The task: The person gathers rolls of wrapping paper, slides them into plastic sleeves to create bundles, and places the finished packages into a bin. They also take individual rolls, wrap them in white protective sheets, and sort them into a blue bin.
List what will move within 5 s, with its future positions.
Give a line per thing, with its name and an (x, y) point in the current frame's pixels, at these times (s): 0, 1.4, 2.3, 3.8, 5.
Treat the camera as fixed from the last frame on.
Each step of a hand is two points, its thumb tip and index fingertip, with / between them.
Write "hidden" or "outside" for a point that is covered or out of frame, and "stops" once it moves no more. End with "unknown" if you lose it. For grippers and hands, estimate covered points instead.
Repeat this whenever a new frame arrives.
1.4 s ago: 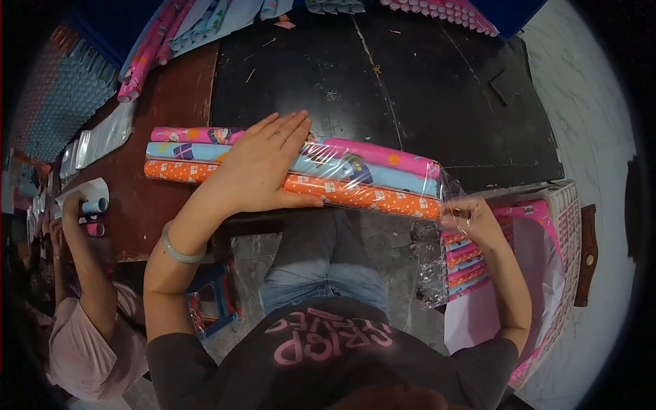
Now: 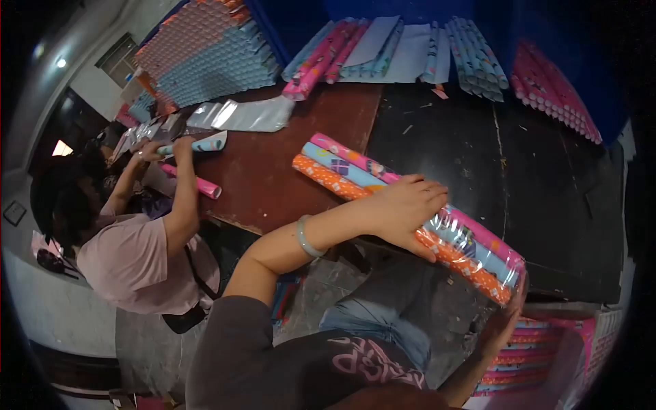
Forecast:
three wrapping paper rolls in a clear plastic sleeve: (415, 213) (431, 247) (427, 256) outside hidden
left hand: (427, 259)/(444, 198) (417, 275)/(456, 218) (379, 210)/(402, 173) outside (325, 283)/(336, 270)
right hand: (518, 316)/(525, 275) (506, 319)/(499, 323) (465, 347)/(461, 351) outside (491, 343)/(485, 333)

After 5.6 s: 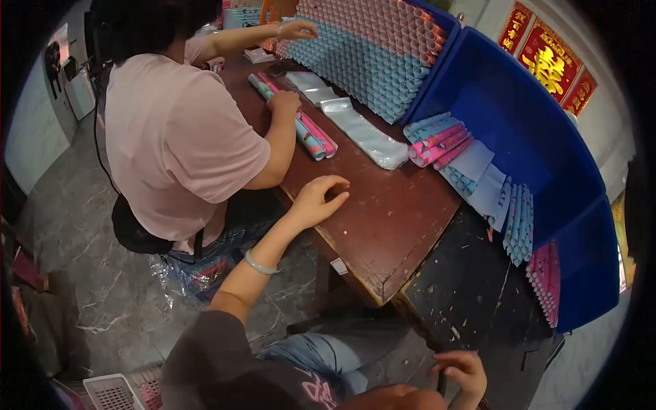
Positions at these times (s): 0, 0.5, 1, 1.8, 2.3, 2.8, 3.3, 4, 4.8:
left hand: (346, 196)/(346, 183) (348, 200)/(344, 190) (351, 203)/(346, 193) (352, 208)/(349, 197) stops
right hand: (448, 365)/(437, 354) (433, 235)/(426, 233) (429, 240)/(421, 238) (418, 248)/(411, 245) (412, 253)/(407, 250) stops

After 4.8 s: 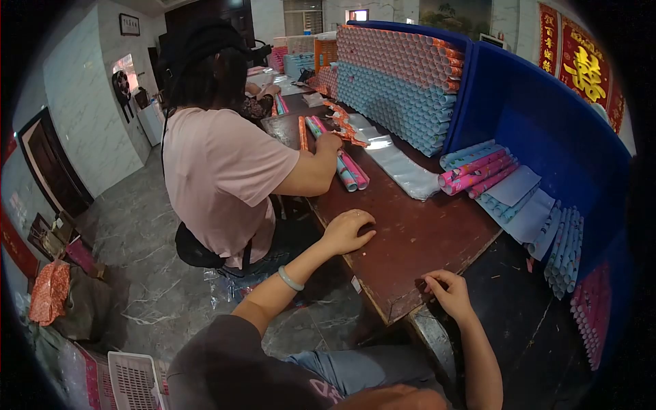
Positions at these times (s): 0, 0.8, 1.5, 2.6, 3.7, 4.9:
bunch of pink, blue and orange wrapping paper rolls: (334, 152) (334, 152) (337, 157) (344, 165) (350, 170) (438, 293)
left hand: (372, 233)/(371, 222) (362, 230)/(361, 229) (362, 233)/(358, 230) (365, 231)/(364, 228) (367, 232)/(365, 229) (411, 303)/(438, 268)
right hand: (427, 279)/(425, 278) (418, 240)/(422, 223) (346, 178)/(361, 166) (360, 200)/(377, 188) (368, 209)/(384, 195) (466, 364)/(490, 338)

